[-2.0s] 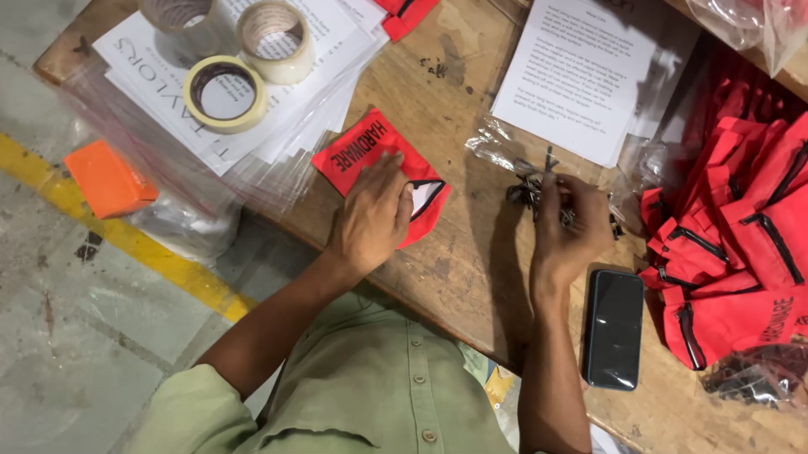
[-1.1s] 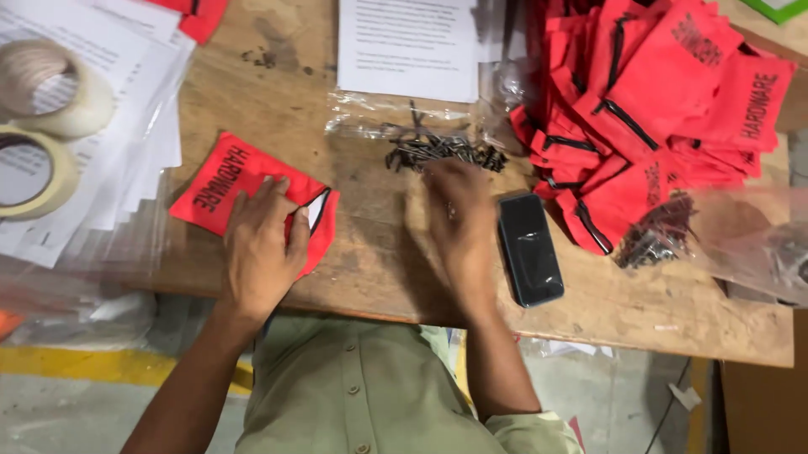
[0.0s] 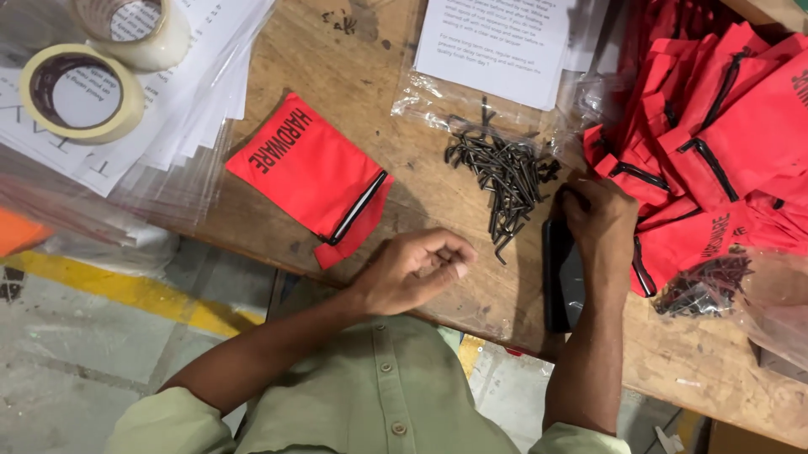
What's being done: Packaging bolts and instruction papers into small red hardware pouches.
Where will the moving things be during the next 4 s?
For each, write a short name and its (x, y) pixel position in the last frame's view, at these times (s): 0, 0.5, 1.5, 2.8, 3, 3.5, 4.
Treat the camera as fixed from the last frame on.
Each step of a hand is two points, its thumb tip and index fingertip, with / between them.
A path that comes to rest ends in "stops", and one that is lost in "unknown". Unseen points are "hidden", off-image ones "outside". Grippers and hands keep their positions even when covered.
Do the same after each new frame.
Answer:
red HARDWARE zip pouch: (309, 174) (309, 163) (337, 165) (332, 183) stops
left hand: (461, 270)/(466, 257) (394, 226)/(393, 203) (349, 181)/(340, 177) (460, 208)/(501, 218) (456, 205)/(497, 219) (455, 202)/(498, 217) (448, 202)/(494, 217)
right hand: (568, 193)/(571, 180) (569, 197)/(573, 183) (380, 258)/(367, 201) (546, 230)/(555, 217) (551, 223)/(559, 210) (544, 226)/(547, 213) (570, 201)/(576, 192)

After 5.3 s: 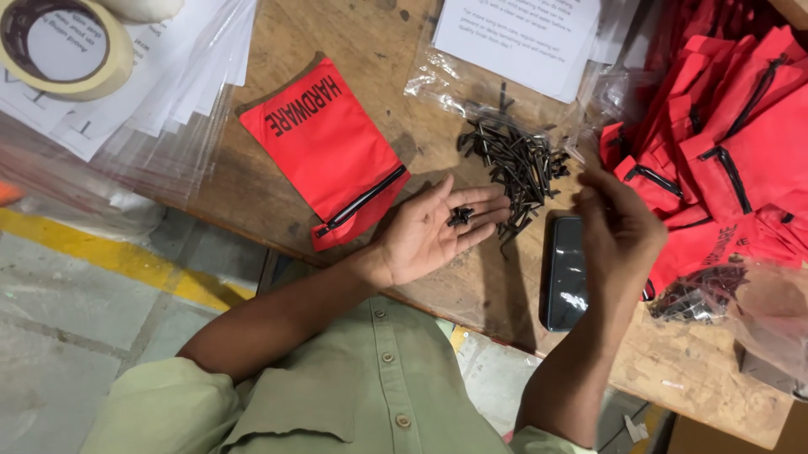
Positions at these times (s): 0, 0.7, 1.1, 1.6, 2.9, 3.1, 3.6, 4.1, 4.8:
black smartphone: (567, 272) (612, 263) (741, 393) (761, 364) (710, 353) stops
left hand: (446, 172)/(497, 193) (458, 168)/(508, 191) (465, 175)/(503, 194) (470, 194)/(500, 190) (432, 159)/(498, 184) (427, 160)/(495, 183) (423, 156)/(501, 179) stops
right hand: (584, 190)/(588, 168) (563, 292)/(625, 265) (689, 382)/(745, 402) (731, 374)/(744, 371) (526, 206)/(533, 188) (588, 191)/(593, 171) (573, 175)/(576, 153) (550, 214)/(553, 206) (462, 241)/(469, 224)

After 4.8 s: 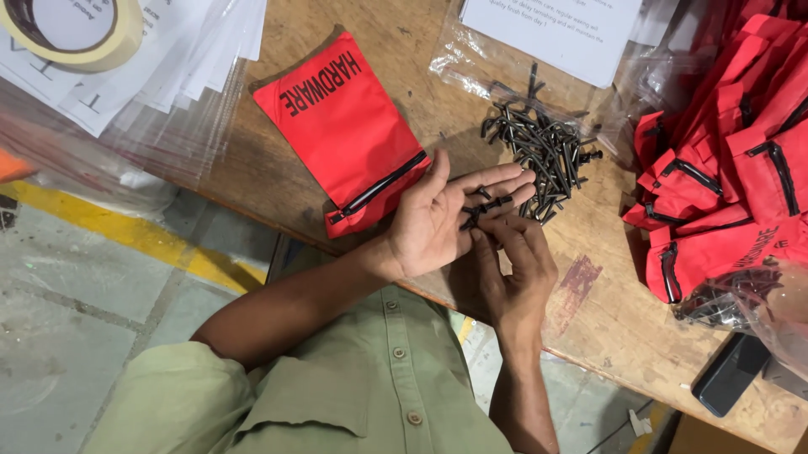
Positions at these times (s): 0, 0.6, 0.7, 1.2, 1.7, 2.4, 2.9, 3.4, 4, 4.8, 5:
red HARDWARE zip pouch: (342, 131) (342, 131) (342, 131) (342, 131) (340, 114) (371, 128) (374, 135) (373, 139) (375, 136) (376, 121) (380, 124)
handful of small black bolts: (484, 207) (489, 200) (483, 201) (458, 206) (412, 199) hidden hidden hidden hidden hidden hidden
left hand: (435, 146)/(522, 170) (446, 155)/(525, 162) (466, 181)/(536, 168) (437, 197)/(435, 145) (365, 168)/(366, 147) (392, 178)/(400, 144) (391, 186)/(393, 167) (350, 208)/(354, 185) (346, 202)/(336, 169) (346, 191)/(347, 155) (356, 201)/(368, 174)
right hand: (478, 237)/(486, 220) (558, 230)/(548, 196) (547, 218)/(527, 187) (505, 192)/(466, 170) (472, 173)/(406, 164) (504, 138)/(388, 131) (469, 241)/(471, 189) (478, 412)/(475, 416) (363, 215)/(366, 200) (463, 137)/(482, 122) (426, 152)/(451, 98)

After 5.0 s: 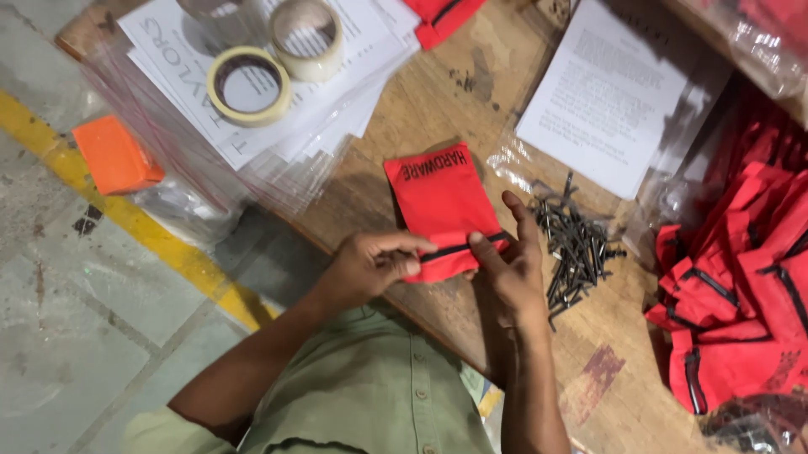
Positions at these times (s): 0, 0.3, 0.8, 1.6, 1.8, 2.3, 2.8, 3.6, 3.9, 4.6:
red HARDWARE zip pouch: (443, 209) (477, 164) outside stops
pile of dark hex keys: (573, 247) (573, 247) (573, 247) (591, 238) (595, 248) (596, 249) (629, 277) (624, 287) (623, 283) (621, 265)
left hand: (415, 265)/(428, 245) (416, 259)/(424, 228) (415, 253)/(421, 227) (444, 254)/(452, 244) stops
right hand: (480, 236)/(503, 199) (522, 196)/(535, 157) (527, 12)/outside (518, 225)/(513, 200) (529, 209)/(526, 183) (487, 187)/(520, 162) (548, 220)/(580, 196) (551, 223)/(577, 199) (570, 206)/(582, 188) (554, 273)/(562, 268)

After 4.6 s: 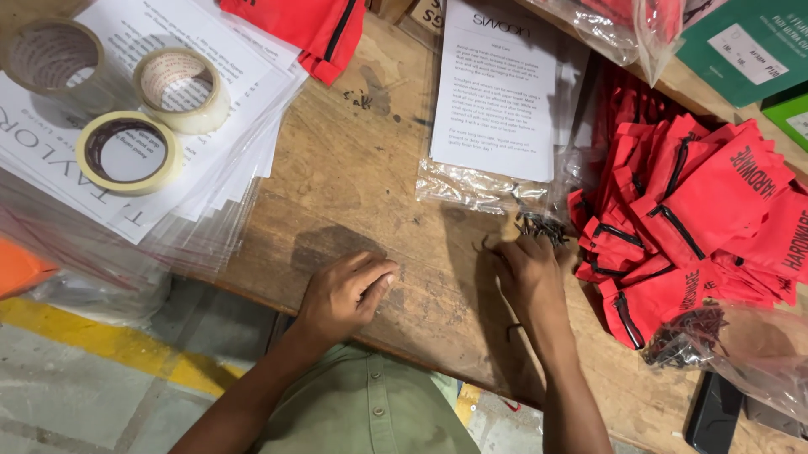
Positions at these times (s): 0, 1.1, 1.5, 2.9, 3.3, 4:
pile of dark hex keys: (540, 240) (552, 263) (536, 259) stops
white SWOON instruction sheet: (496, 91) (496, 91) (494, 90) (501, 141) (437, 257) (338, 261)
left hand: (390, 276)/(393, 265) (390, 277)/(393, 265) (388, 278)/(393, 267) (391, 282)/(395, 272) (359, 282)/(369, 231) (268, 252)/(257, 222)
right hand: (490, 259)/(495, 253) (511, 215)/(509, 172) (521, 168)/(520, 164) (473, 177)/(478, 173) (380, 315)/(374, 280) (422, 265)/(466, 225)

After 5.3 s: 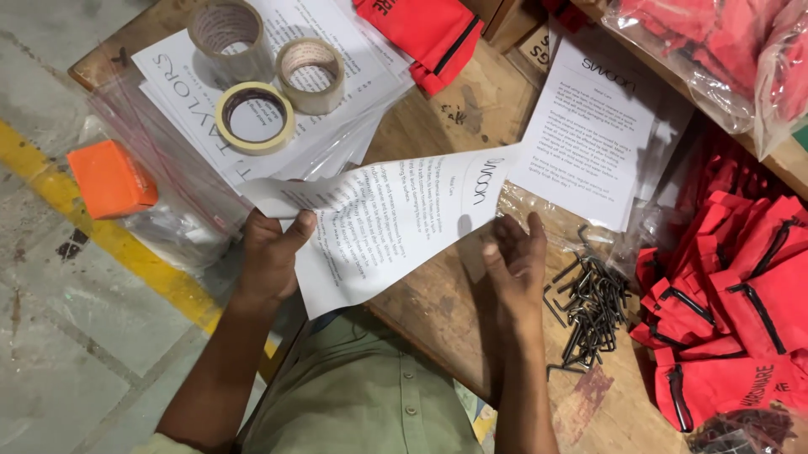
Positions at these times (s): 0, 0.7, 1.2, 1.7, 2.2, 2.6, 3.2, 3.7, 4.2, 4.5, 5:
white SWOON instruction sheet: (385, 224) (409, 230) (445, 229) (395, 233) (394, 234) (392, 235) (393, 235) (394, 243) (396, 257) (391, 259) (432, 275)
left hand: (313, 214)/(315, 194) (359, 217)/(366, 197) (383, 243)/(357, 196) (363, 219)/(363, 202) (351, 209)/(370, 204) (361, 219)/(370, 205) (367, 223)/(371, 211) (366, 227)/(368, 211) (360, 245)/(371, 194) (357, 242)/(365, 199) (391, 235)/(439, 198)
right hand: (482, 245)/(529, 214) (474, 271)/(480, 237) (487, 267)/(499, 246) (426, 286)/(417, 248) (419, 297)/(390, 259) (409, 303)/(387, 258) (406, 306)/(385, 258) (394, 223)/(413, 180) (404, 224)/(425, 183) (419, 302)/(432, 266) (472, 295)/(476, 263)

